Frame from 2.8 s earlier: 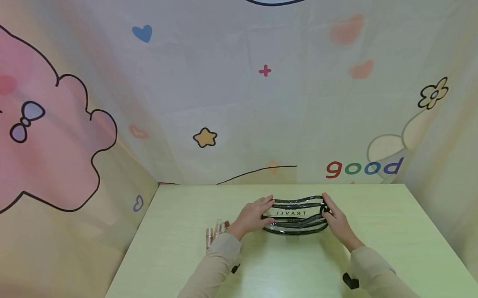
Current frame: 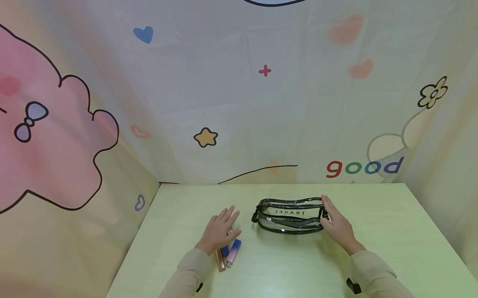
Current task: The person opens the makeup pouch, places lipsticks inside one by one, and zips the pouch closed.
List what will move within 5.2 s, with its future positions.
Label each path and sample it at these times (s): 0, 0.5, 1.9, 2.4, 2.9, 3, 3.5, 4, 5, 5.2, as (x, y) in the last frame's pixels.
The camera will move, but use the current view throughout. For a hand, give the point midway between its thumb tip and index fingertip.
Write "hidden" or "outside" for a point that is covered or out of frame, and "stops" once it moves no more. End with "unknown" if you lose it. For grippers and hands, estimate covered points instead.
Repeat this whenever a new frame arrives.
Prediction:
left hand: (243, 216) (234, 224) (226, 226) (227, 223) (225, 223) (225, 224) (224, 226) (222, 228) (221, 225) (222, 223)

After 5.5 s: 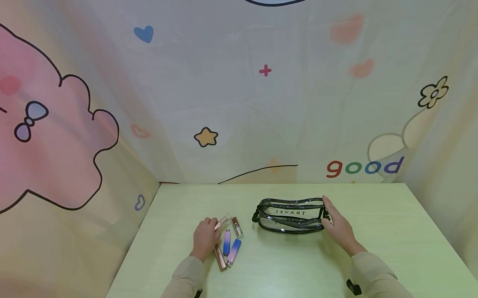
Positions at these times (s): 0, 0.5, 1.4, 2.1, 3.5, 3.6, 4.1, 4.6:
slim pale lip gloss tube: (220, 223) (226, 217) (241, 206) (260, 206) (280, 210) (281, 210) stops
left hand: (223, 221) (226, 216) (240, 206) (256, 204) (274, 205) stops

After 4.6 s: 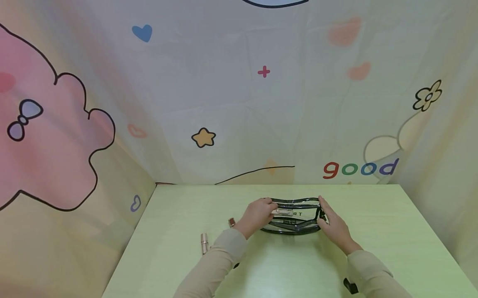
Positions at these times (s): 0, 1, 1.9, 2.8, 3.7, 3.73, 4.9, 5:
left hand: (274, 207) (275, 209) (274, 209) (272, 207) (250, 205) (249, 206) (241, 217) (241, 219)

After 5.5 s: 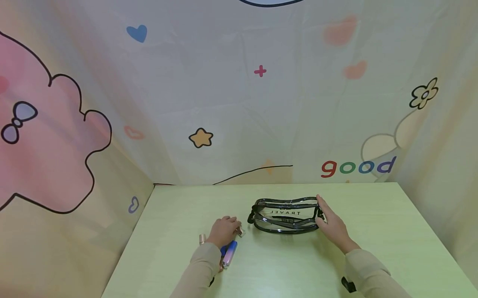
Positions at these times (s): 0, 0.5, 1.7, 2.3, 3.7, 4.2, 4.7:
red lipstick with silver cap: (238, 229) (239, 230) (237, 225) (236, 217) (255, 206) (267, 210) (277, 214)
left hand: (242, 223) (242, 224) (237, 218) (237, 212) (254, 201) (265, 204) (273, 207)

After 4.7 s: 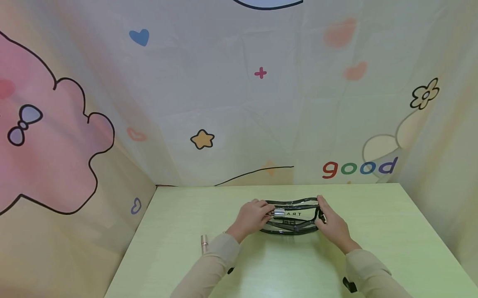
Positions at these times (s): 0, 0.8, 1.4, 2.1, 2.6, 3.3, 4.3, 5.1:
left hand: (274, 208) (276, 208) (274, 210) (273, 210) (273, 210) (267, 206) (231, 215) (218, 226)

